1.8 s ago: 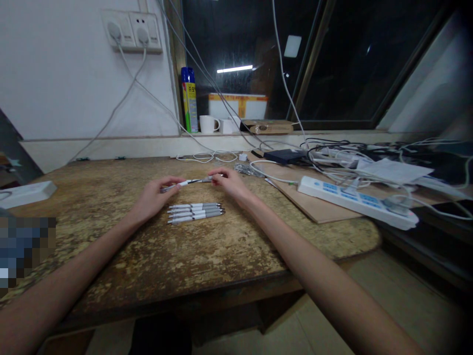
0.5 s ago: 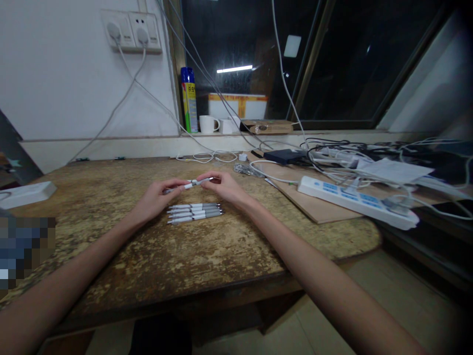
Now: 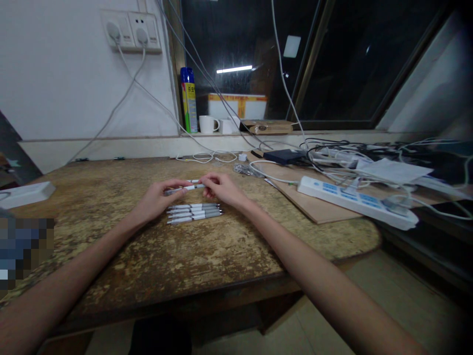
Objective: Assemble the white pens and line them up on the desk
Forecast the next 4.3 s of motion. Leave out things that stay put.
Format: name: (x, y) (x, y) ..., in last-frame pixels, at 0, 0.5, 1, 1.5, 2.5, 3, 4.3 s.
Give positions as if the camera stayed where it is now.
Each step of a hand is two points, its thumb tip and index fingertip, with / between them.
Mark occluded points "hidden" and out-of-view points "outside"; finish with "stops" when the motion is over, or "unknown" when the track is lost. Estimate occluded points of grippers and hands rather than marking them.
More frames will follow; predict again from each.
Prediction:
white pen with grey grip: (189, 187) (189, 186) (189, 186) (189, 187) (189, 185) (179, 187) (225, 172)
left hand: (189, 190)/(193, 186) (190, 190)/(193, 185) (190, 191)/(192, 186) (191, 190)/(192, 185) (191, 189)/(185, 178) (186, 179)/(189, 178) (182, 179)/(190, 185)
right hand: (202, 180)/(198, 185) (201, 181)/(198, 186) (200, 182)/(196, 182) (200, 179)/(196, 185) (202, 179)/(194, 180) (195, 174)/(190, 173) (241, 148)/(237, 159)

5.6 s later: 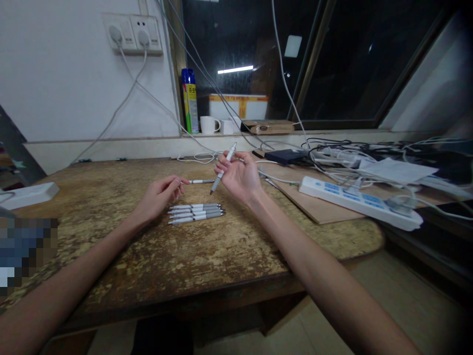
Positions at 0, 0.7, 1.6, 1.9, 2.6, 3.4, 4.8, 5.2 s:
white pen with grey grip: (224, 169) (194, 186) (193, 200) (193, 202) stops
left hand: (183, 180)/(190, 184) (189, 187)/(190, 188) (180, 201)/(183, 200) (181, 204)/(183, 204) (173, 190)/(177, 193) (173, 193)/(176, 195) (172, 193)/(179, 195) (169, 194)/(177, 195)
right hand: (234, 148)/(232, 156) (199, 181)/(198, 188) (211, 199)/(202, 200) (211, 199)/(203, 200) (224, 183)/(215, 188) (228, 184)/(222, 190) stops

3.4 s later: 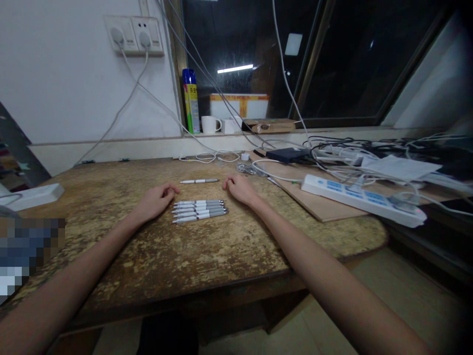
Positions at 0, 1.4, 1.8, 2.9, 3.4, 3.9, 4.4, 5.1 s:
white pen with grey grip: (200, 180) (200, 180) (200, 180) (200, 180) (196, 180) (189, 184) stops
left hand: (176, 193)/(179, 194) (175, 193)/(182, 194) (172, 194)/(180, 194) (175, 193)/(181, 195) (176, 192)/(182, 194) (186, 189)/(190, 182) (189, 187)/(194, 182) (189, 186)/(191, 188)
right hand: (230, 183)/(224, 190) (228, 183)/(223, 186) (226, 184)/(222, 186) (217, 183)/(216, 180) (215, 180)/(215, 180) (209, 184)/(208, 185) (211, 184)/(207, 185) (215, 190)/(211, 191)

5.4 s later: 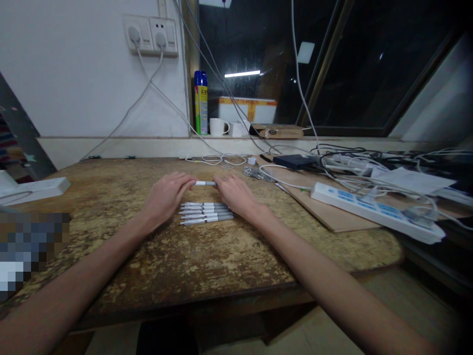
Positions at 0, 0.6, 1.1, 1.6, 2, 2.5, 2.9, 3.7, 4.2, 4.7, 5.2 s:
right hand: (217, 188)/(215, 186) (216, 181)/(225, 199) (216, 179)/(224, 194) (215, 180)/(223, 192) (212, 188)/(213, 193) (216, 188)/(212, 193) (209, 186)/(209, 192) stops

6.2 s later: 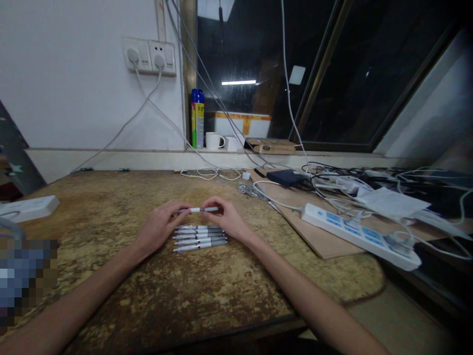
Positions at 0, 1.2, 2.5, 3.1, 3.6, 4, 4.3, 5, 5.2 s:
white pen with grey grip: (197, 210) (187, 204) (179, 203) (184, 207) (188, 209) stops
grey pen grip with ink refill: hidden (218, 200) (220, 200) (227, 204) stops
left hand: (190, 213)/(192, 211) (186, 206)/(198, 202) (179, 207)/(187, 198) (185, 210)/(192, 204) (191, 213)/(196, 207) stops
right hand: (202, 215)/(203, 210) (215, 202)/(213, 199) (219, 200)/(219, 205) (227, 206)/(227, 206) (228, 204)/(227, 210) (230, 201)/(229, 212) (231, 200)/(230, 212) (228, 204)/(227, 210) (231, 200)/(229, 212)

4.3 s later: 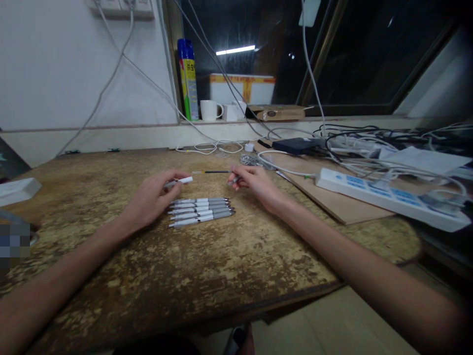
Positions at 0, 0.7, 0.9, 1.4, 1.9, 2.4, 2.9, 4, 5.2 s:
right hand: (230, 165)/(229, 180) (226, 171)/(227, 179) (229, 166)/(228, 180) (230, 166)/(228, 179) (227, 171)/(227, 174) (229, 166)/(229, 180) (233, 162)/(233, 181) (221, 177)/(220, 178) (230, 169)/(225, 170)

